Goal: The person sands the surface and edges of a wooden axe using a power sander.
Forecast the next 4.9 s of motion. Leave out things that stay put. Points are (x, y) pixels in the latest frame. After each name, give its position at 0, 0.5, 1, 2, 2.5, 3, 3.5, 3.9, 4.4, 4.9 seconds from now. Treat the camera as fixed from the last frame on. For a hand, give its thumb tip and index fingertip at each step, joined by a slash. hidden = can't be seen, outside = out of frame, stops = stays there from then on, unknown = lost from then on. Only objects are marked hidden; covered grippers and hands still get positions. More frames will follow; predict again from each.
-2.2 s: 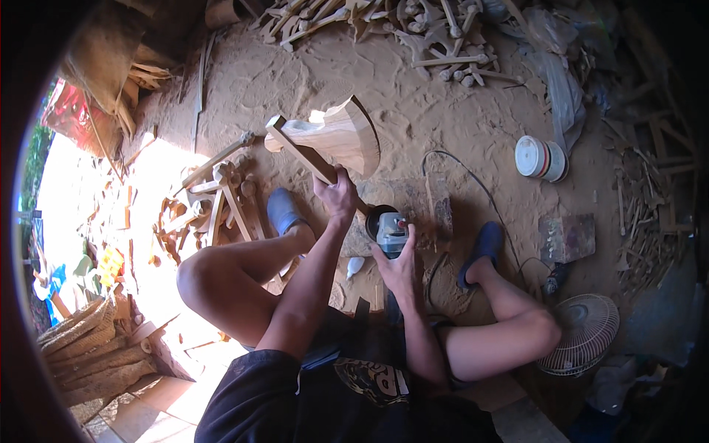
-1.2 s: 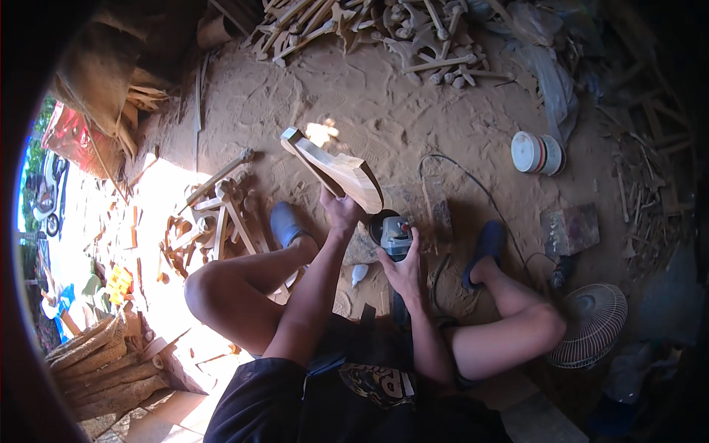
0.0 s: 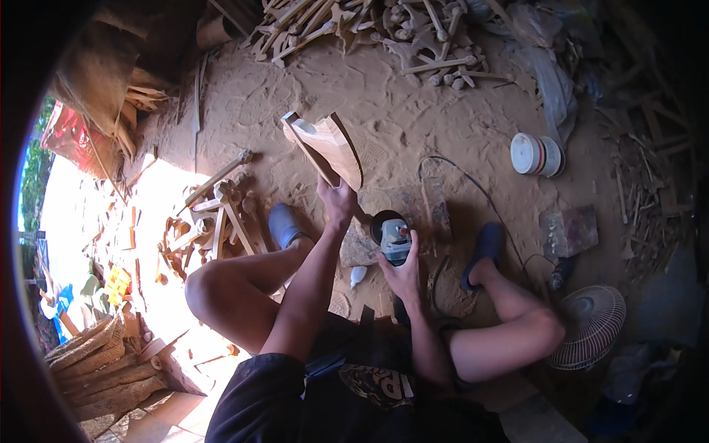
carved wooden axe: (331, 172) (327, 169) (309, 183) (319, 122) (294, 184) (354, 167) (365, 199) (408, 199) (392, 184) (399, 177)
corded power sander: (395, 246) (392, 244) (428, 236) (548, 208) (524, 204) (518, 208) (459, 228) (494, 235) (485, 248) (490, 228)
left hand: (346, 170)/(340, 163) (341, 169)/(339, 170) (323, 178)/(323, 184) (329, 145)/(324, 139) (308, 184)/(321, 173) (358, 189)/(348, 188) (365, 209)/(356, 207) (403, 207)/(397, 200) (382, 197)/(387, 183) (395, 188)/(397, 179)
right hand: (377, 255)/(414, 228) (376, 256)/(411, 230) (409, 244)/(451, 226) (597, 188)/(569, 169) (559, 179)/(541, 167) (540, 187)/(532, 176) (441, 227)/(475, 201) (477, 228)/(510, 215) (469, 247)/(501, 229) (473, 223)/(506, 209)

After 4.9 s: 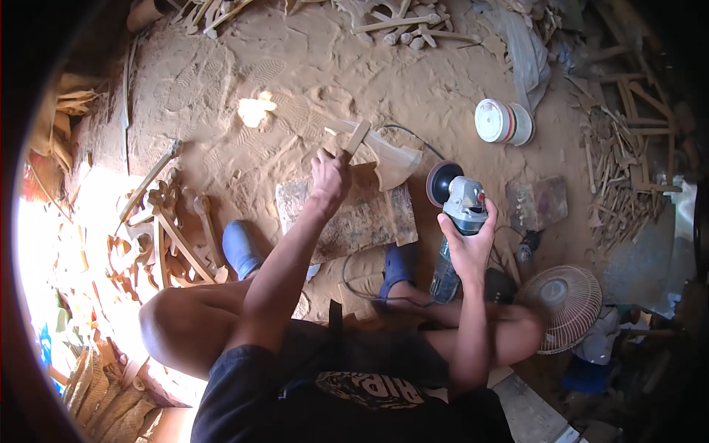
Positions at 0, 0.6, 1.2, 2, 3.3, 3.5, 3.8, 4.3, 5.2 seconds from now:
carved wooden axe: (347, 154) (357, 171) (359, 169) (353, 167) (347, 162) (334, 153) (323, 158) (333, 172) (338, 200)
corded power sander: (462, 220) (440, 202) (434, 200) (431, 195) (555, 214) (561, 225) (569, 229) (571, 222) (560, 227)
left hand: (344, 167)/(345, 156) (344, 197)/(348, 169) (348, 195)/(349, 172) (349, 190)/(352, 171) (341, 189)/(342, 166) (334, 176)/(330, 158) (337, 168)/(332, 175) (338, 189)/(335, 190) (356, 222)/(344, 217)
right hand: (441, 216)/(479, 196) (425, 209)/(456, 177) (421, 208)/(448, 176) (426, 205)/(447, 177) (542, 205)/(570, 193) (556, 209)/(578, 204) (568, 212)/(588, 208) (568, 201)/(592, 197) (554, 210)/(585, 206)

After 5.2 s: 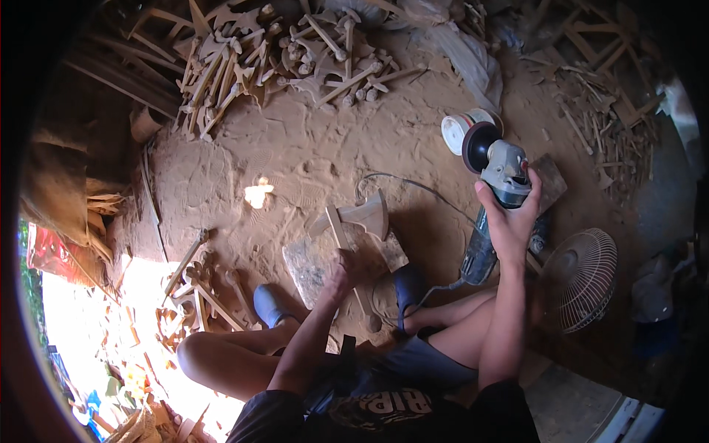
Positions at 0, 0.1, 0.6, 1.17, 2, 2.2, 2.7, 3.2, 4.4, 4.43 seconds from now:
carved wooden axe: (345, 250) (351, 252) (340, 255) (325, 229) (332, 229) (352, 247) (337, 246) (325, 226) (339, 229) (340, 229)
corded power sander: (501, 196) (506, 200) (500, 197) (498, 197) (447, 216) (452, 217) (441, 209) (427, 222) (380, 270) (383, 269)
worn rectangular work block: (345, 257) (345, 257) (337, 253) (337, 246) (337, 246) (337, 246) (327, 248) (311, 240) stops
left hand: (360, 263)/(351, 262) (354, 263)/(340, 262) (307, 264)/(288, 274) (338, 259)/(326, 237) (328, 248)/(321, 240) (340, 258)/(337, 247) (310, 228)/(301, 221) (330, 246)/(318, 223) (340, 243)/(335, 224) (340, 242)/(336, 224)
right hand: (481, 184)/(522, 165) (489, 188)/(529, 170) (483, 186)/(521, 165) (478, 188)/(516, 167) (422, 215)/(458, 186) (430, 214)/(467, 187) (421, 208)/(458, 179) (407, 224)/(440, 195) (375, 282)/(393, 250) (377, 282)/(396, 251)

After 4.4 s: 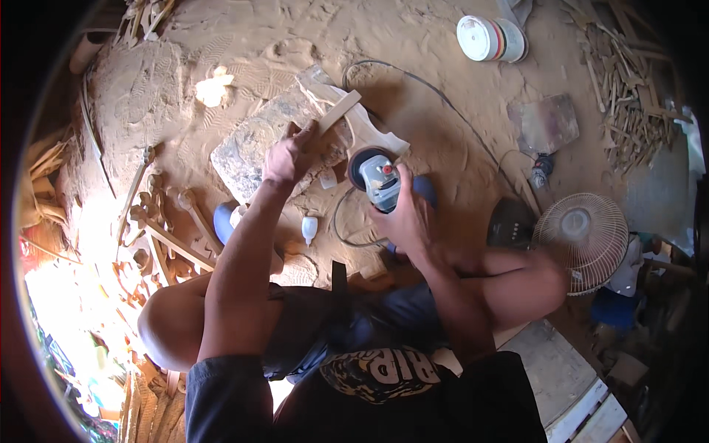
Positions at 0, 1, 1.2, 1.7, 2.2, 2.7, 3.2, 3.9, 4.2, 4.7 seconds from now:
carved wooden axe: (321, 127) (310, 117) stops
corded power sander: (383, 189) (372, 185) (400, 167) (422, 146) (371, 197) (384, 194) (400, 182) (416, 166) (390, 187) (433, 149)
left hand: (322, 147)/(318, 123) (310, 139)/(305, 116) stops
right hand: (375, 206)/(401, 166) (368, 203)/(394, 160) (388, 184)/(418, 148) (405, 161)/(442, 133) (363, 212)/(388, 173) (370, 207)/(401, 171) (384, 196)/(418, 165) (399, 180)/(431, 154) (381, 199)/(409, 164) (412, 160)/(445, 136)

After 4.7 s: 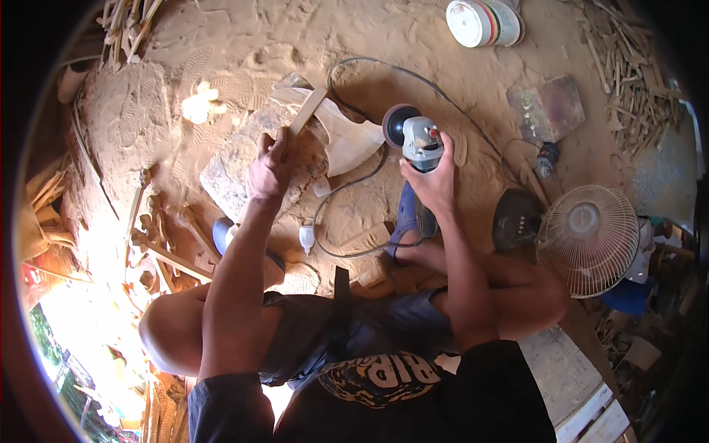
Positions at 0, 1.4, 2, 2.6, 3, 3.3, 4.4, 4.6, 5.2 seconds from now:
carved wooden axe: (296, 127) (302, 202) (309, 201) (313, 199) (311, 200) (310, 197) stops
corded power sander: (422, 151) (395, 153) (325, 180) (359, 178) (339, 173) (315, 171) (324, 167) (330, 155) (293, 177)
left hand: (294, 147)/(286, 130) (322, 211)/(317, 208) (338, 219)/(339, 219) (338, 219)/(340, 221) (338, 219)/(341, 217) (338, 219)/(341, 217) (341, 218)/(340, 215) stops
right hand: (401, 164)/(435, 135) (356, 157)/(407, 91) (319, 194)/(328, 134) (342, 193)/(358, 137) (328, 185)/(341, 128) (304, 190)/(314, 126) (316, 182)/(323, 123) (320, 174)/(335, 113) (289, 196)/(292, 135)

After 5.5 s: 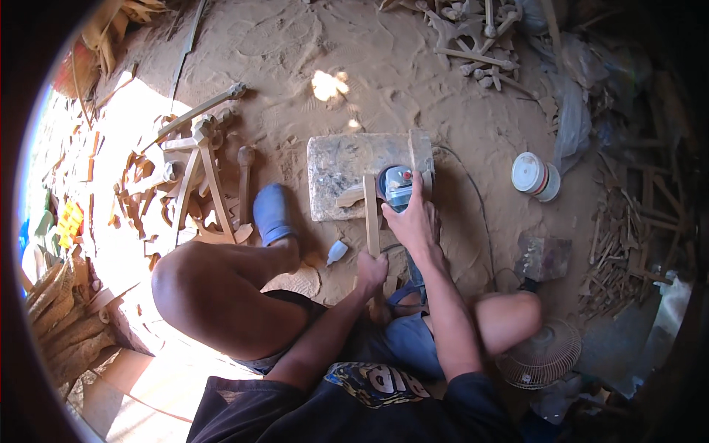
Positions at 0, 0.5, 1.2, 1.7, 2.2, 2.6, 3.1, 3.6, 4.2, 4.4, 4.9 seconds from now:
carved wooden axe: (372, 224) (372, 222) (326, 160) (341, 181) (329, 173) (332, 176) (325, 175) (333, 174) stops
corded power sander: (400, 198) (440, 200) (481, 218) (458, 219) (439, 214) (431, 213) (430, 210) (438, 214) (415, 207) (408, 203) (405, 205)
left hand: (384, 253)/(382, 252) (385, 250)/(383, 251) (320, 178)/(323, 165) (336, 194)/(327, 188) (331, 186)/(321, 184) stops
right hand: (388, 207)/(420, 172) (426, 203)/(462, 178) (473, 214)/(511, 201) (441, 216)/(479, 199) (426, 213)/(463, 195) (414, 208)/(449, 186) (417, 210)/(453, 189) (421, 209)/(459, 189) (399, 200)/(439, 184) (391, 195)/(434, 178) (389, 197)/(432, 177)

